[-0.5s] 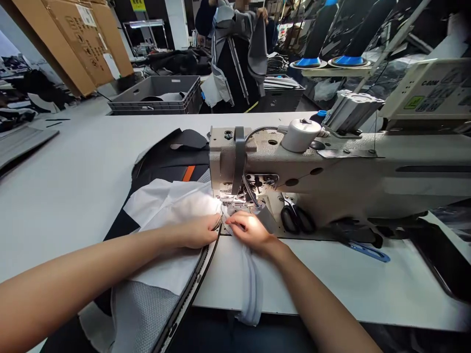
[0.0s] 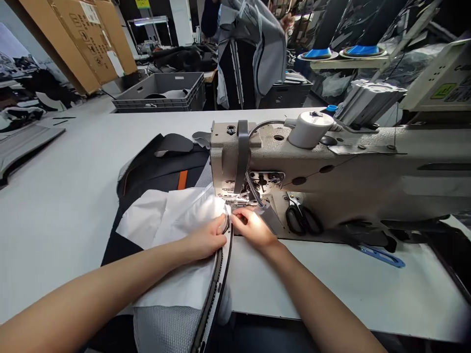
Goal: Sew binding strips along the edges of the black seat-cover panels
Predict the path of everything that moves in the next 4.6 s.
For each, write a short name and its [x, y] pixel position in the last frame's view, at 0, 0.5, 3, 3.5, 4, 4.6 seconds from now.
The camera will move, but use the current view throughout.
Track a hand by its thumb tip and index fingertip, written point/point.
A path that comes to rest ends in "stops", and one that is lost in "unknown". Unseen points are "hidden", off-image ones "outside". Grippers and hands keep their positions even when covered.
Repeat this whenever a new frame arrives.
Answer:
black seat-cover panel with orange stripe and white lining: [166, 240] [168, 242] hidden [159, 207] [121, 269] [122, 271]
white striped fabric strip: hidden hidden hidden [214, 271] [214, 271] [203, 271]
small dark thread snips: hidden hidden hidden [381, 248] [243, 246] [209, 241]

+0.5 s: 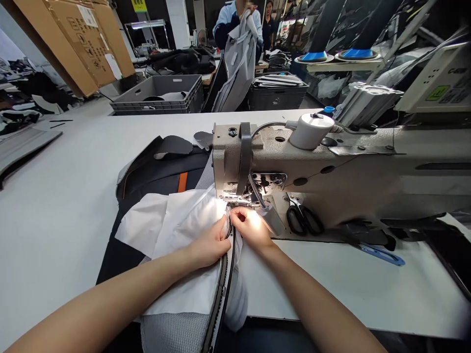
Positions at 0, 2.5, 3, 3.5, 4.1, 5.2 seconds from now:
black seat-cover panel with orange stripe and white lining: [169, 245] hidden [160, 209] [122, 273] [123, 276] [128, 284]
white striped fabric strip: hidden hidden [216, 273] [216, 273] [205, 273] [191, 275]
small dark thread snips: hidden hidden [382, 246] [245, 248] [211, 243] [201, 242]

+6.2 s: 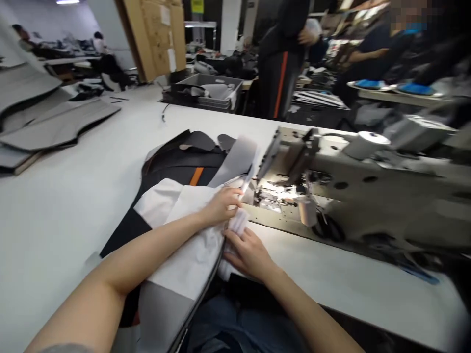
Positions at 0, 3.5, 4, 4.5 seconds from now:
black seat-cover panel with orange stripe and white lining: [177, 230] [135, 214] [195, 178] [193, 208]
white striped fabric strip: [233, 243] [422, 284] stops
left hand: [239, 209]/[244, 210] [197, 237]/[205, 215] unknown

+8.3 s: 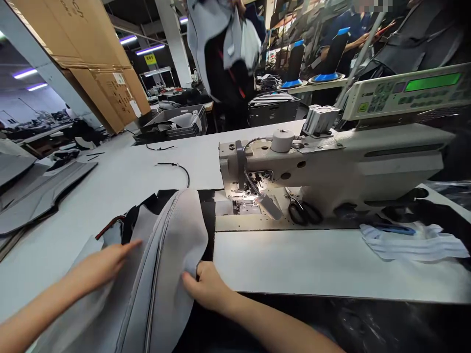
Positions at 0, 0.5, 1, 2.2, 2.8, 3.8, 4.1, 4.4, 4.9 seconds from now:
black seat-cover panel with orange stripe and white lining: [118, 235] [142, 225] [149, 215] [178, 222] [187, 221] [190, 217] [191, 217] [191, 221] [195, 213]
grey-backed fabric side panel: [158, 279] [170, 278] [178, 274] [184, 281] [200, 278] [208, 277] [207, 281] [205, 286] [213, 282]
right hand: [180, 278]/[193, 287] [197, 310]/[196, 291] [200, 291]/[196, 292] [219, 309]/[213, 285] [229, 291]/[220, 284] [233, 282]/[227, 277] [237, 284]/[227, 277] [227, 312]/[219, 300] [234, 296]/[224, 291]

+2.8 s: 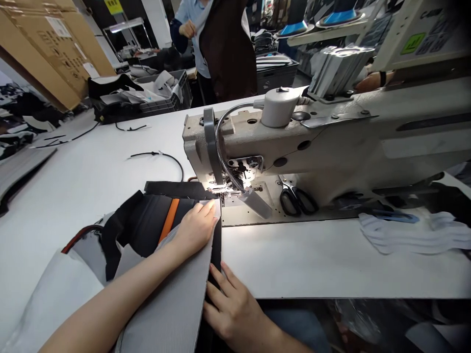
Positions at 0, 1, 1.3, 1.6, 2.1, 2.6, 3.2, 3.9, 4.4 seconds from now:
black seat-cover panel with orange stripe and white lining: [132, 240] [139, 234] [139, 234] [138, 240] [147, 226] [160, 215] [146, 221] [155, 217] [151, 210]
grey-backed fabric side panel: [171, 294] [181, 290] [179, 298] [177, 303] [187, 297] [185, 287] [184, 281] [189, 282] [193, 272]
right hand: [206, 307]/[196, 296] [211, 294]/[205, 287] [215, 296]/[205, 287] [203, 330]/[194, 316] [211, 311]/[201, 305] [209, 299]/[202, 291] [222, 219]/[224, 223] [231, 225]/[232, 226] [234, 220]/[229, 219]

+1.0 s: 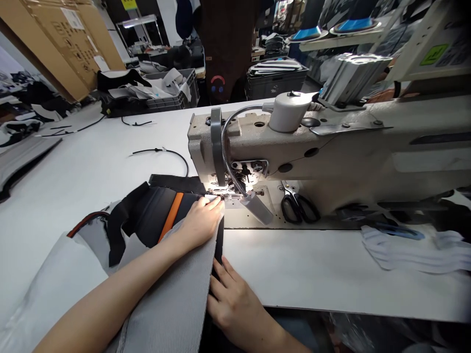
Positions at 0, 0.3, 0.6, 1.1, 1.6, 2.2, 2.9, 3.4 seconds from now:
black seat-cover panel with orange stripe and white lining: [136, 230] [136, 231] [135, 237] [146, 223] [159, 212] [144, 218] [154, 215] [150, 207]
grey-backed fabric side panel: [175, 289] [173, 297] [170, 302] [181, 297] [179, 287] [178, 280] [183, 281] [188, 272]
left hand: [220, 213]/[224, 209] [217, 219]/[220, 206] [214, 223]/[219, 213] [218, 212]/[220, 212] [216, 222]/[220, 204] [212, 215]/[217, 200] [215, 219]/[219, 209] [215, 210]/[220, 205]
right hand: [205, 296]/[199, 288] [209, 298]/[200, 288] [194, 332]/[187, 317] [204, 313]/[195, 306] [203, 301]/[196, 292] [221, 220]/[223, 224] [230, 227]/[231, 228] [233, 222]/[228, 220]

